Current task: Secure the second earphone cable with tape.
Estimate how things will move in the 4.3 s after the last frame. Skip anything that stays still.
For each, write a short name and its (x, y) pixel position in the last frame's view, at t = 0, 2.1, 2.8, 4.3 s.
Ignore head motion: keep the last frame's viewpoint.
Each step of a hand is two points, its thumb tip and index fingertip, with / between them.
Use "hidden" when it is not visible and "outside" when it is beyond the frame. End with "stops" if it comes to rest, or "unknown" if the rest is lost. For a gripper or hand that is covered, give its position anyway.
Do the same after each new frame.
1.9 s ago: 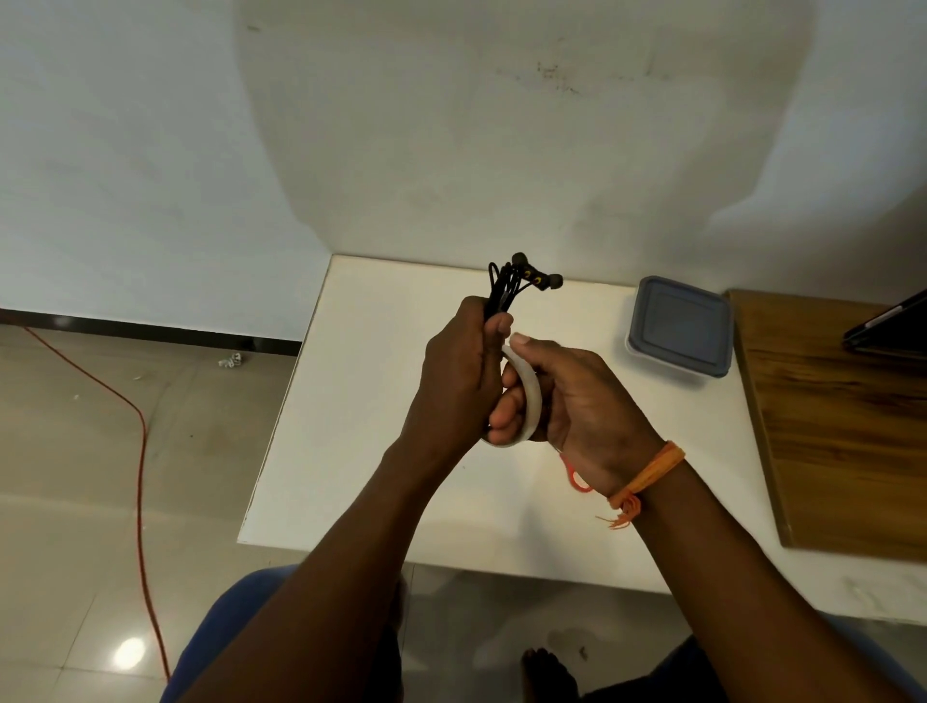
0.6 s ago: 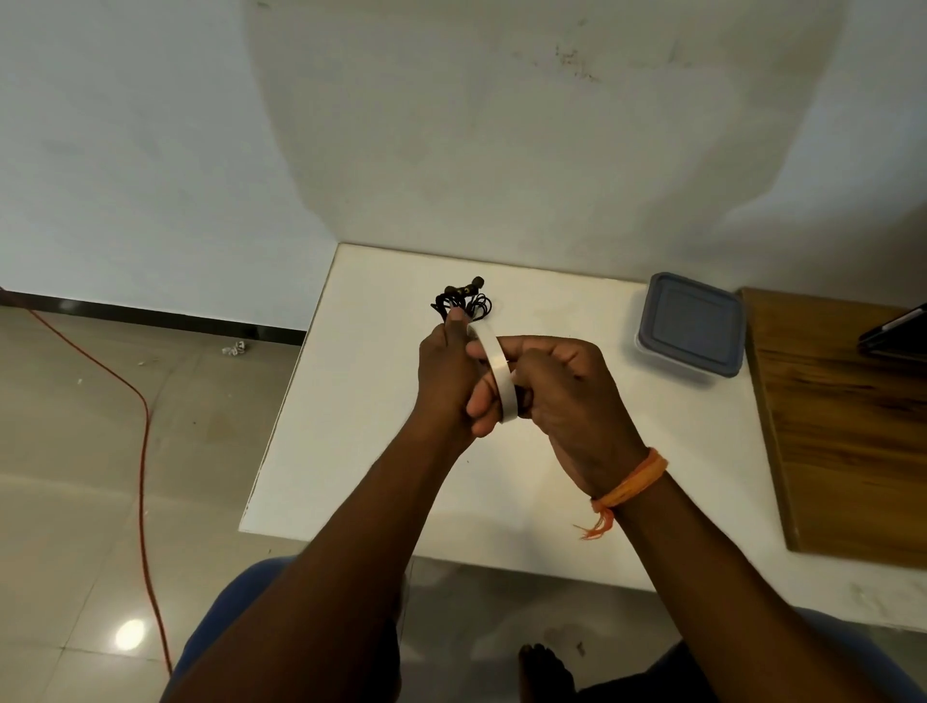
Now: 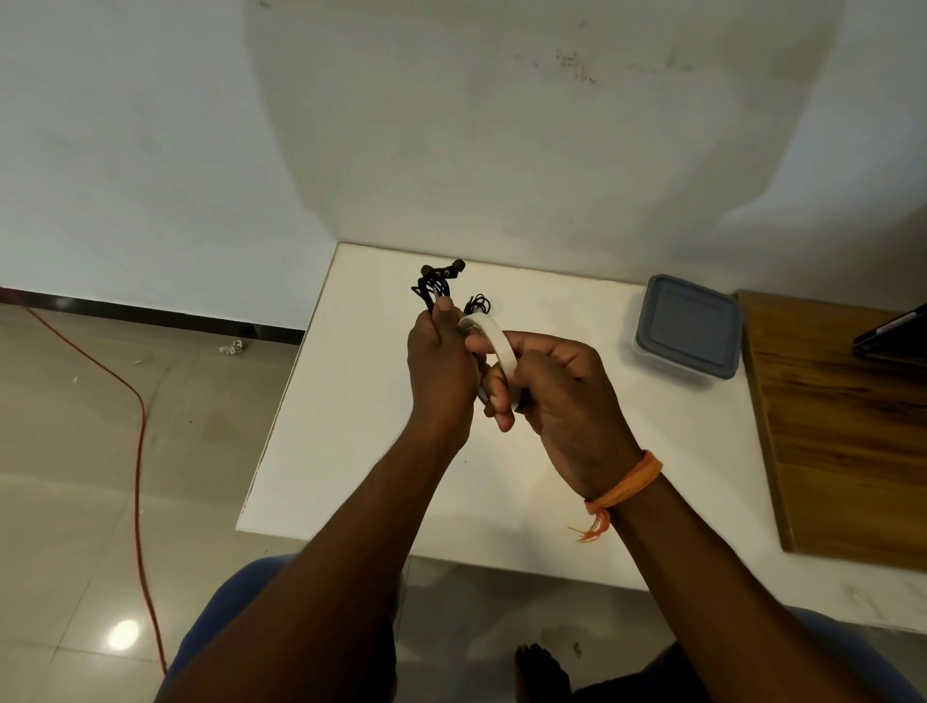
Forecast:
coiled black earphones: (436, 287) (485, 260) (456, 263) (442, 266)
roll of clear tape: (491, 358) (516, 375) (509, 383) (502, 377)
left hand: (455, 298)/(474, 328) (490, 289)/(500, 307) (463, 276)/(482, 314) (449, 273)/(468, 308)
right hand: (510, 364)/(466, 346) (525, 359)/(497, 388) (522, 367)/(499, 396) (538, 369)/(489, 391)

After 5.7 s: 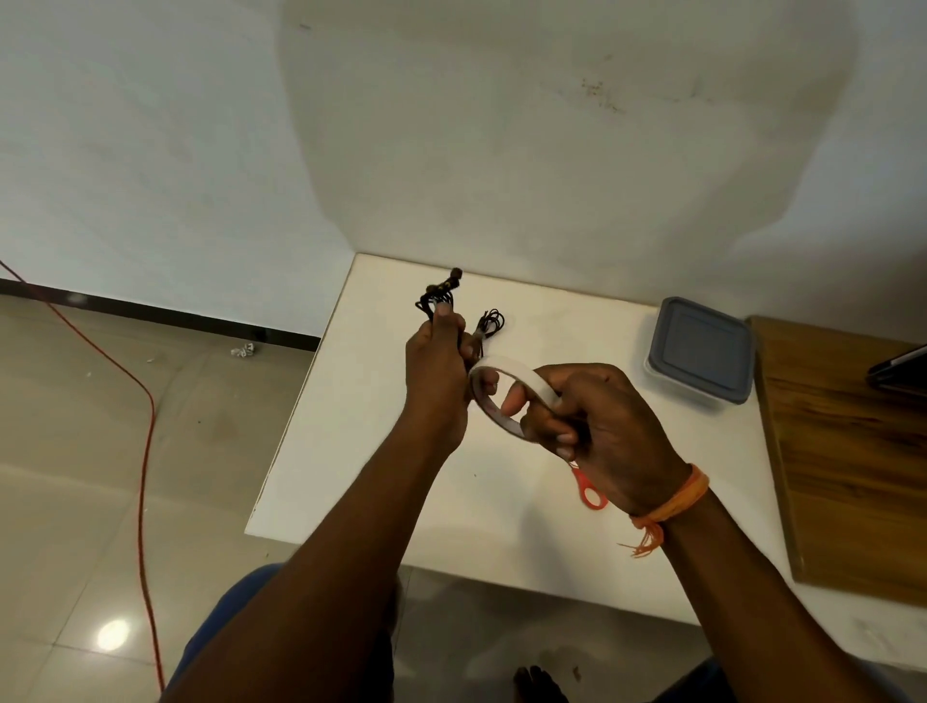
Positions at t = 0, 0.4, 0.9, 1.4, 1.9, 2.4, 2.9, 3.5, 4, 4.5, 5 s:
coiled black earphones: (439, 297) (460, 289) (460, 295) (494, 291) (497, 291) (476, 287) (480, 290) (492, 293) (486, 348) (483, 325) (449, 293)
roll of clear tape: (513, 397) (516, 411) (510, 410) (522, 429) (527, 429) (521, 412) (518, 420) (513, 433) (543, 350) (525, 354) (470, 357)
left hand: (447, 304)/(469, 332) (466, 293)/(483, 332) (465, 298)/(485, 331) (504, 306)/(509, 346) (504, 307)/(512, 342) (481, 294)/(497, 331) (490, 297)/(500, 341) (496, 306)/(508, 341) (487, 367)/(488, 379) (492, 334)/(512, 362) (457, 303)/(482, 325)
right hand: (550, 394)/(506, 417) (537, 387)/(496, 419) (539, 403)/(487, 418) (520, 400)/(512, 452) (534, 394)/(529, 447) (540, 383)/(514, 418) (529, 393)/(500, 431) (512, 403)/(498, 436) (578, 346)/(551, 372) (549, 368)/(514, 374) (487, 386)/(458, 400)

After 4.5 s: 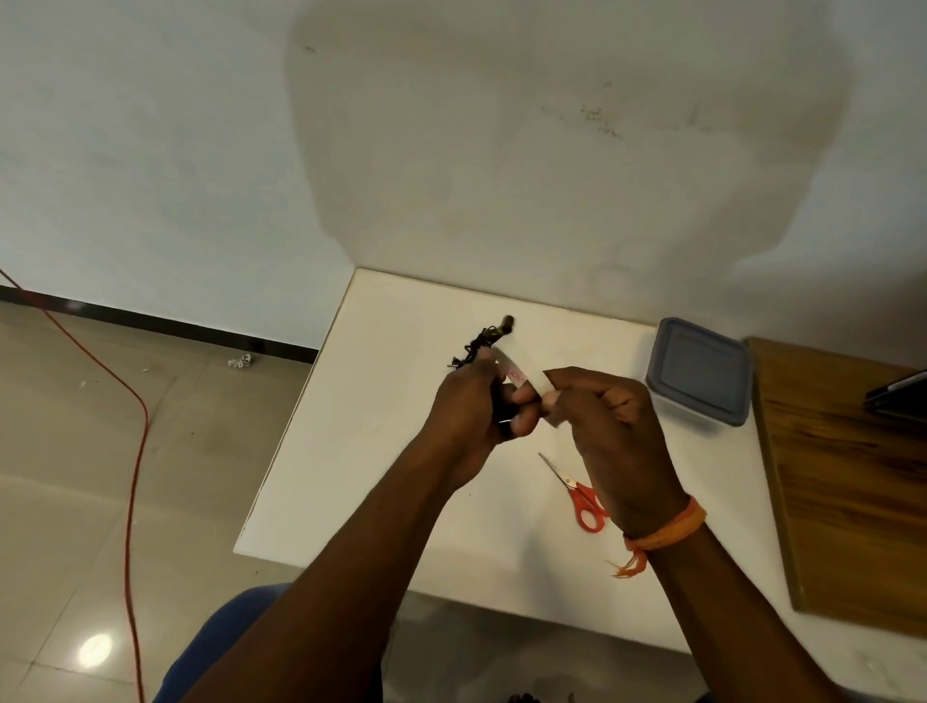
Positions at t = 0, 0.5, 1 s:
coiled black earphones: (484, 345) (450, 312) (426, 277)
roll of clear tape: (526, 377) (471, 380) (475, 369)
left hand: (493, 353)/(512, 383) (458, 323)/(483, 346) (436, 276)/(466, 316)
right hand: (550, 392)/(515, 397) (488, 409)/(458, 423) (492, 389)/(439, 383)

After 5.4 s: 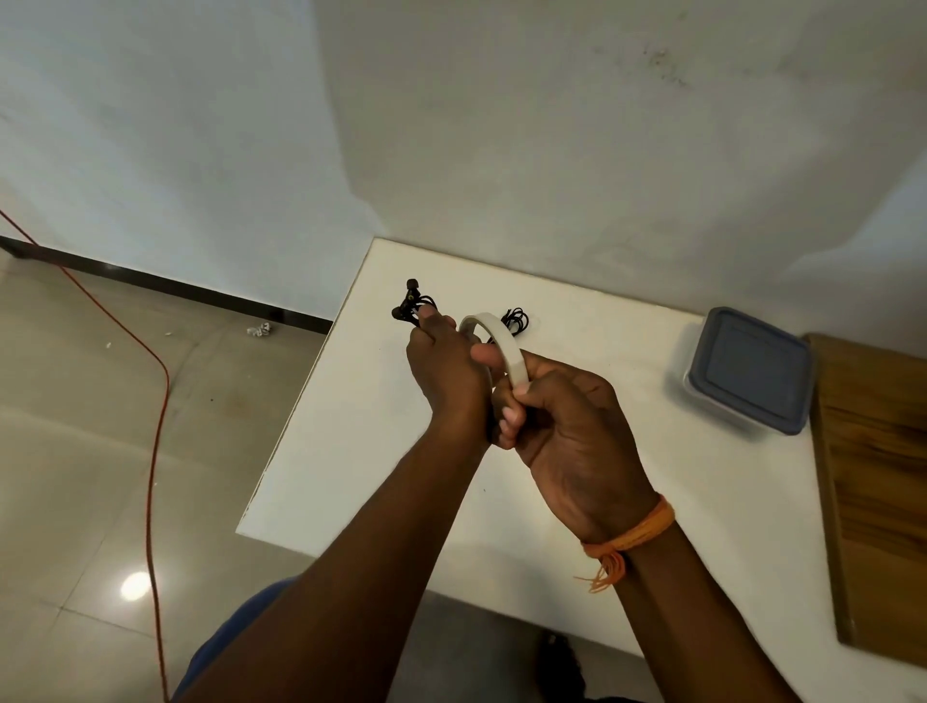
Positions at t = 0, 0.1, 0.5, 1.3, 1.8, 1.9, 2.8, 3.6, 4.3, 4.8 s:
coiled black earphones: hidden (414, 306) (409, 306) (408, 311) (410, 312) (411, 313) (405, 313) (408, 315) (402, 316) (531, 291)
roll of clear tape: (495, 358) (495, 357) (489, 355) (490, 361) (493, 360) (494, 361) (489, 360) (488, 359) (487, 356) (553, 396)
right hand: (515, 381)/(473, 351) (515, 382)/(473, 349) (512, 379)/(471, 344) (512, 391)/(473, 356) (517, 378)/(470, 359) (519, 382)/(473, 369) (512, 387)/(472, 377) (516, 382)/(470, 377) (515, 392)/(481, 346) (568, 397)/(553, 356)

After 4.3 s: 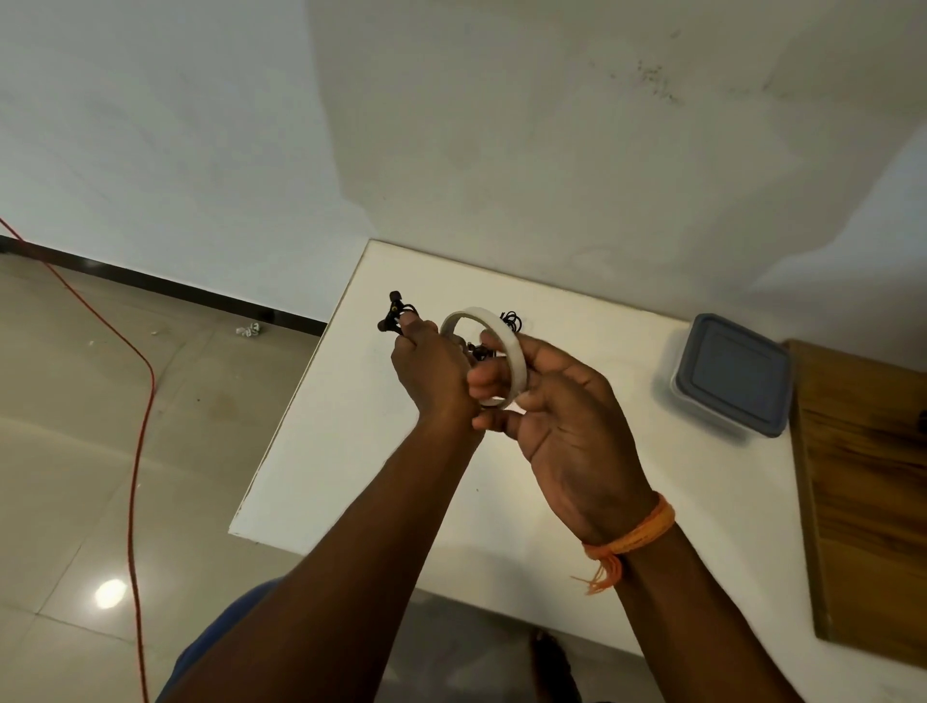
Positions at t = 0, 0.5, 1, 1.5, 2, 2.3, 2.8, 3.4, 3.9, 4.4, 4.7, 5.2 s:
coiled black earphones: (398, 316) (527, 293) (504, 262) (526, 266) (546, 286) (513, 278) (554, 292) (527, 280) (538, 290) (527, 286) (522, 284) (522, 292)
roll of clear tape: (484, 355) (547, 395) (545, 357) (553, 360) (558, 372) (543, 358) (569, 360) (546, 359) (551, 373) (550, 369) (544, 371) (549, 383)
left hand: (405, 314)/(443, 336) (522, 294)/(535, 343) (509, 281)/(527, 326) (540, 291)/(537, 321) (559, 310)/(544, 326) (523, 304)/(522, 327) (560, 320)/(552, 336) (535, 305)/(536, 334) (546, 310)/(544, 337) (536, 306)/(541, 339) (532, 307)/(537, 342) (527, 312)/(540, 352)
right hand: (511, 390)/(478, 345) (562, 396)/(548, 356) (573, 347)/(575, 326) (579, 349)/(575, 336) (570, 361)/(581, 374) (618, 341)/(615, 340) (581, 375)/(586, 332) (552, 356)/(554, 349) (558, 369)/(559, 380) (562, 363)/(564, 374) (557, 368)/(552, 362) (563, 374)/(561, 374)

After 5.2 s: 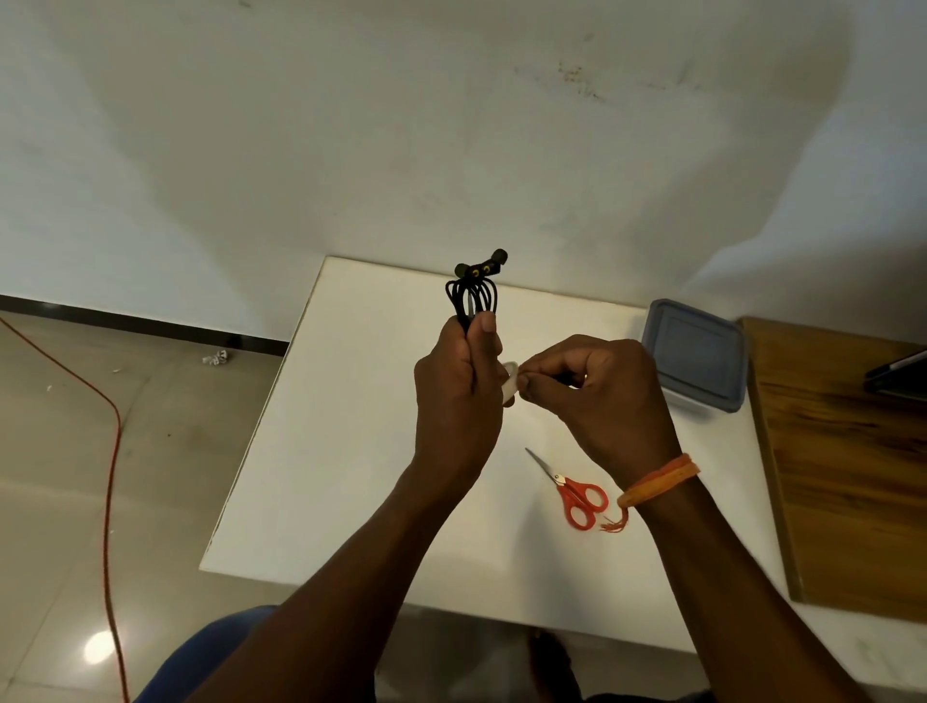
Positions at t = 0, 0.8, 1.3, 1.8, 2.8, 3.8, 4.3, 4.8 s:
coiled black earphones: (472, 296) (467, 291) (485, 298) (483, 291) (480, 317) (513, 328) (529, 335) (528, 335)
roll of clear tape: (508, 381) (500, 381) (505, 384) (508, 392) (500, 411) (524, 429) (511, 443) (511, 443)
small piece of clear tape: hidden hidden hidden hidden (620, 371) (573, 378) (563, 367) (564, 373)
left hand: (479, 314)/(496, 352) (475, 309)/(490, 346) (493, 319)/(500, 346) (488, 307)/(492, 342) (484, 329)/(478, 369) (527, 336)/(512, 365) (551, 363)/(543, 377) (549, 371)/(554, 381)
right hand: (522, 371)/(520, 371) (519, 370)/(514, 368) (511, 376)/(521, 382) (617, 357)/(614, 374) (629, 361)/(637, 366) (579, 368)/(565, 381) (571, 351)/(561, 369) (565, 360)/(556, 378)

